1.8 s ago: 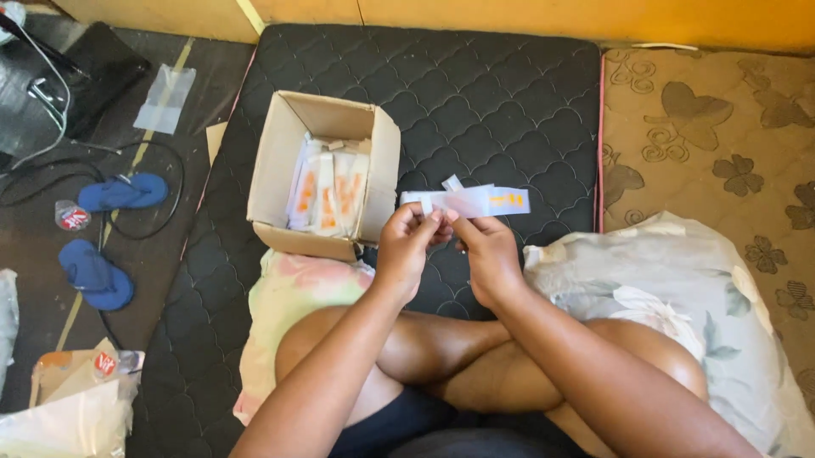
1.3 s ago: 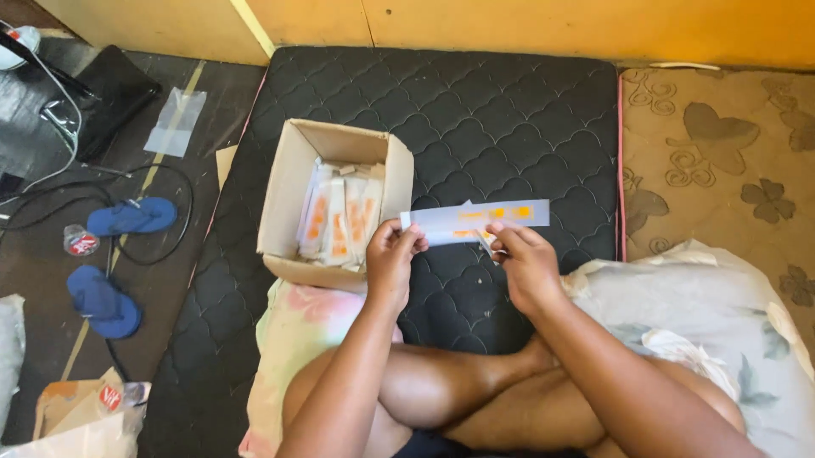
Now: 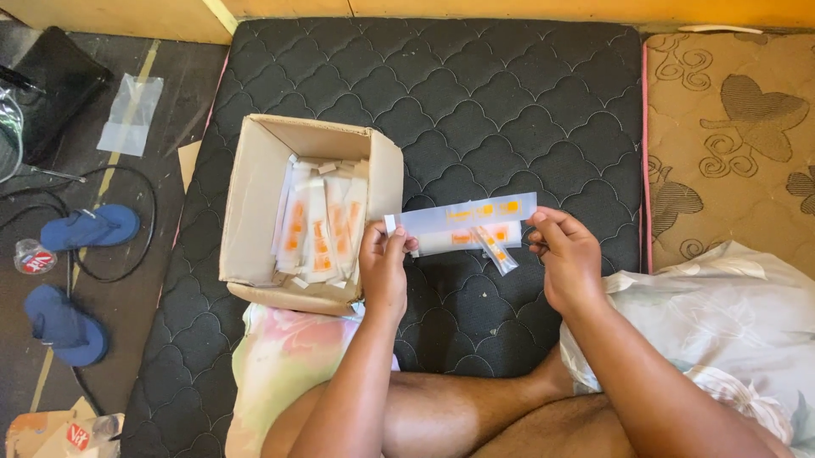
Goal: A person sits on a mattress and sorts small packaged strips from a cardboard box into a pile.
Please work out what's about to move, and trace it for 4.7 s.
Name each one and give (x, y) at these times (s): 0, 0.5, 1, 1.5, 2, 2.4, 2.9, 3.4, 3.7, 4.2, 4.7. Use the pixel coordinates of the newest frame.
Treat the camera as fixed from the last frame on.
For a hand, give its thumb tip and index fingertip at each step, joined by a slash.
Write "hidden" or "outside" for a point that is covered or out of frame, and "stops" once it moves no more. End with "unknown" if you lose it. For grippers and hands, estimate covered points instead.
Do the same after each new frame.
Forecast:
translucent plastic sleeve with orange print: (461, 214) (458, 217) (462, 262) (454, 265) (438, 271) (437, 273) (437, 273) (486, 247) (521, 234) (497, 224) (487, 217)
left hand: (401, 230)/(402, 229) (401, 228)/(401, 227) (455, 251)/(455, 253) (442, 238)/(443, 248) (414, 225)/(419, 232) (415, 223)/(420, 231) (417, 224)/(423, 229) (436, 232)/(448, 233) (474, 260)/(471, 260) (434, 241)/(434, 245) (416, 225)/(416, 224)
right hand: (538, 219)/(534, 210) (531, 223)/(531, 212) (471, 264)/(469, 257) (461, 280)/(458, 282) (456, 330)/(462, 330) (460, 337)/(462, 337) (455, 339)/(462, 339) (466, 274)/(468, 284) (482, 254)/(485, 272) (521, 224)/(514, 232) (540, 223)/(543, 218)

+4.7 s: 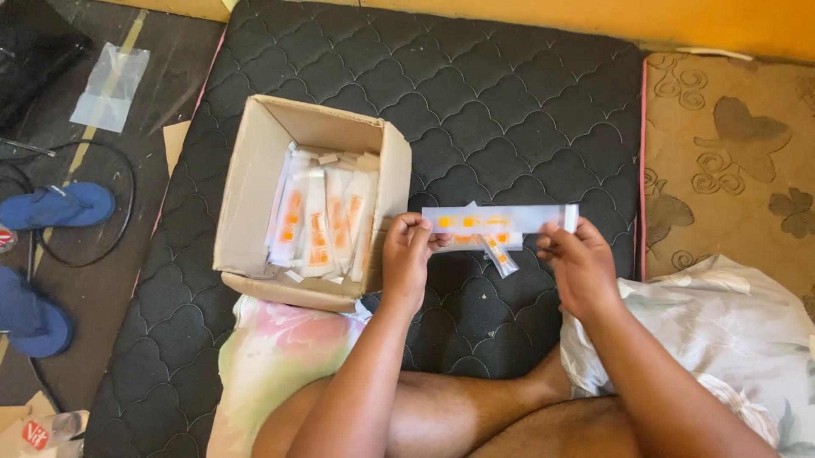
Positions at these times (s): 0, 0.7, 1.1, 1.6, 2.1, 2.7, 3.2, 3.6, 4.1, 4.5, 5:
translucent plastic sleeve with orange print: (499, 219) (460, 264) (464, 274) (462, 298) (450, 300) (448, 292) (498, 268) (506, 269) (502, 249) (485, 239) (481, 240)
left hand: (428, 223)/(427, 221) (443, 233)/(444, 234) (437, 236)/(439, 239) (433, 237)/(436, 240) (428, 233)/(430, 239) (420, 222)/(437, 221) (452, 279)/(457, 282) (462, 293)/(459, 285) (439, 273)/(437, 266) (421, 267)/(420, 260) (420, 265)/(417, 256)
right hand: (551, 227)/(553, 223) (461, 230)/(459, 253) (452, 277)/(448, 294) (438, 339)/(436, 332) (446, 371)/(442, 375) (447, 356)/(440, 356) (489, 293)/(489, 315) (484, 297)/(486, 316) (521, 273)/(515, 280) (567, 254)/(557, 249) (551, 256)/(555, 245)

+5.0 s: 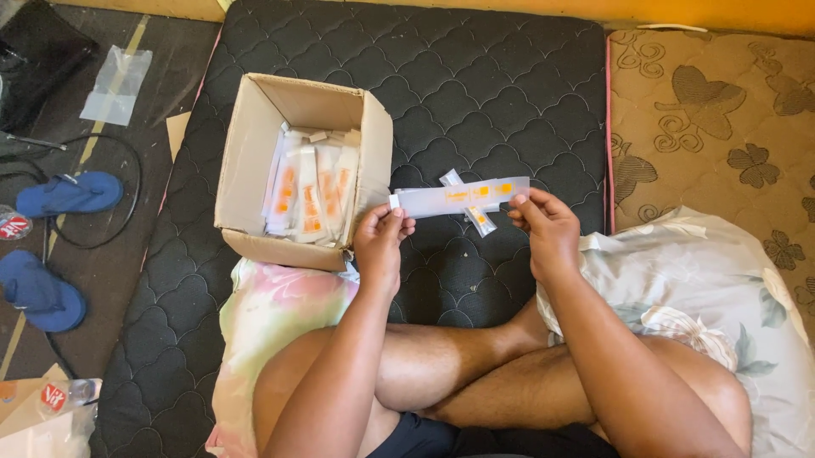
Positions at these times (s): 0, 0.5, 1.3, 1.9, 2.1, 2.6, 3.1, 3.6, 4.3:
translucent plastic sleeve with orange print: hidden hidden hidden hidden hidden hidden hidden (283, 143) (456, 214)
left hand: (400, 210)/(397, 204) (433, 228)/(425, 211) (440, 249)/(425, 215) (440, 248)/(424, 216) (445, 238)/(428, 213) (266, 159)/(266, 150) (237, 157)/(246, 158) (255, 165)/(269, 163) (444, 225)/(444, 227)
right hand: (518, 199)/(522, 189) (498, 208)/(502, 204) (472, 234)/(490, 201) (478, 228)/(473, 210) (470, 229)/(471, 208) (310, 180)/(304, 164) (329, 196)/(336, 188) (320, 158)/(312, 157) (456, 243)/(457, 230)

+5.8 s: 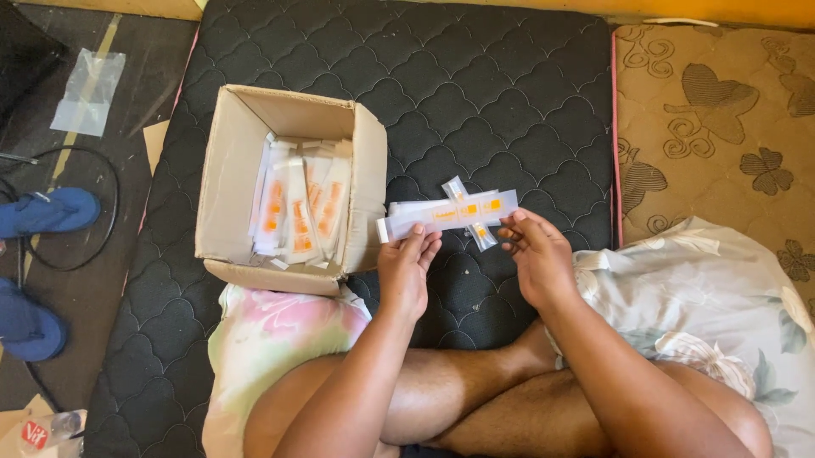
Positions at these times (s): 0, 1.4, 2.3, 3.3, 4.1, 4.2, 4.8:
translucent plastic sleeve with orange print: (448, 215) (449, 261) (416, 250) (488, 224) (469, 203) (468, 202) (455, 206)
left hand: (421, 225)/(421, 225) (437, 223)/(445, 228) (399, 202)/(402, 206) (454, 235)/(459, 241) (398, 212)/(401, 214) (397, 209)/(400, 211) (390, 205)/(393, 204)
right hand: (519, 216)/(513, 210) (457, 255)/(453, 260) (440, 314)/(437, 311) (481, 236)/(478, 251) (528, 210)/(519, 213) (526, 211)/(518, 215) (506, 221)/(521, 205)

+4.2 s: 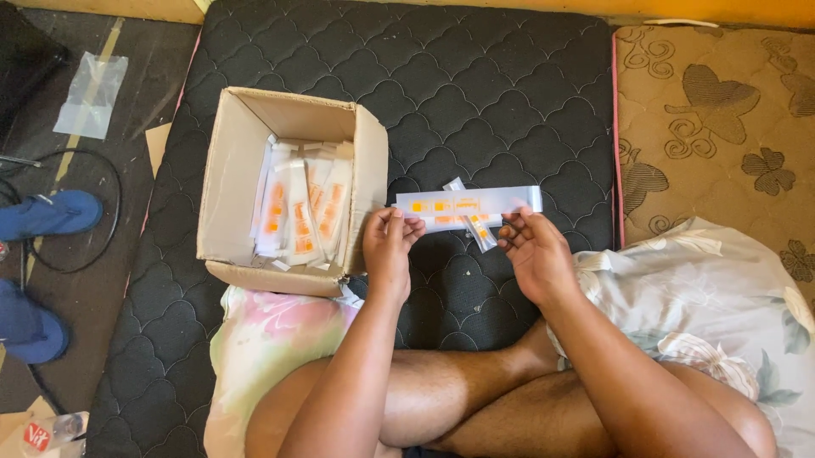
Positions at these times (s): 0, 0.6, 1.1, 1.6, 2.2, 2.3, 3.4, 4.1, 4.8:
translucent plastic sleeve with orange print: (469, 204) (456, 208) (471, 261) (443, 272) (426, 270) (427, 269) (499, 227) (473, 207) (467, 202)
left hand: (398, 210)/(401, 212) (391, 207)/(394, 206) (464, 242)/(468, 242) (418, 211)/(424, 211) (402, 203)/(408, 204) (403, 203)/(408, 203) (455, 235)/(454, 230) (417, 213)/(416, 208) (413, 210)/(410, 204)
right hand: (527, 213)/(519, 216) (506, 223)/(522, 206) (482, 239)/(476, 256) (443, 282)/(444, 288) (432, 317)/(437, 322) (433, 318)/(435, 322) (479, 231)/(474, 243) (509, 213)/(502, 217) (534, 206)/(524, 200)

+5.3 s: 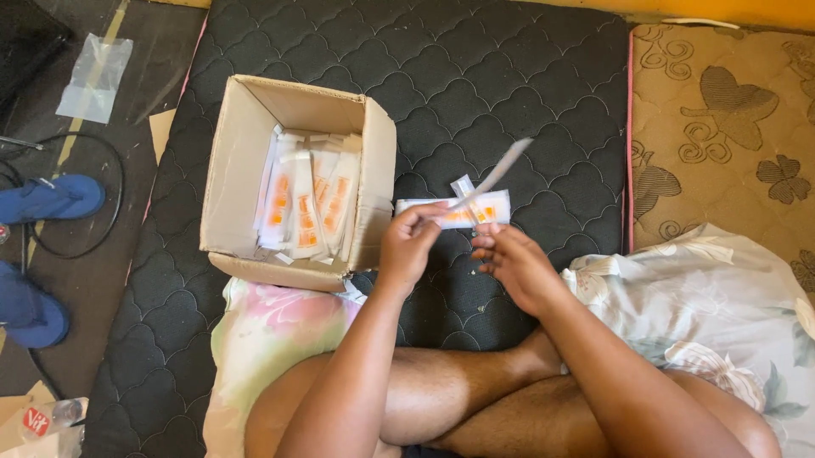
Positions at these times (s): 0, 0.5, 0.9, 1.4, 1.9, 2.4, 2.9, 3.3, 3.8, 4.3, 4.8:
translucent plastic sleeve with orange print: (490, 178) (520, 223) (503, 214) (462, 202) (435, 214) (467, 242) (428, 255) (419, 251) (449, 236) (499, 226) (480, 217)
left hand: (440, 220)/(445, 210) (458, 233)/(460, 218) (448, 224)/(448, 221) (409, 216)/(407, 210) (413, 206)/(413, 206) (465, 231)/(462, 237) (415, 202)/(417, 207) (406, 194)/(410, 197) (416, 198)/(440, 202) (459, 245)/(464, 248) (407, 237)/(409, 241)
right hand: (495, 229)/(482, 228) (486, 232)/(483, 235) (497, 224)/(496, 226) (533, 210)/(531, 206) (512, 221)/(517, 210) (480, 241)/(477, 248) (445, 287)/(443, 287) (440, 319)/(437, 312) (445, 291)/(440, 292) (475, 245)/(474, 262) (526, 221)/(519, 220)

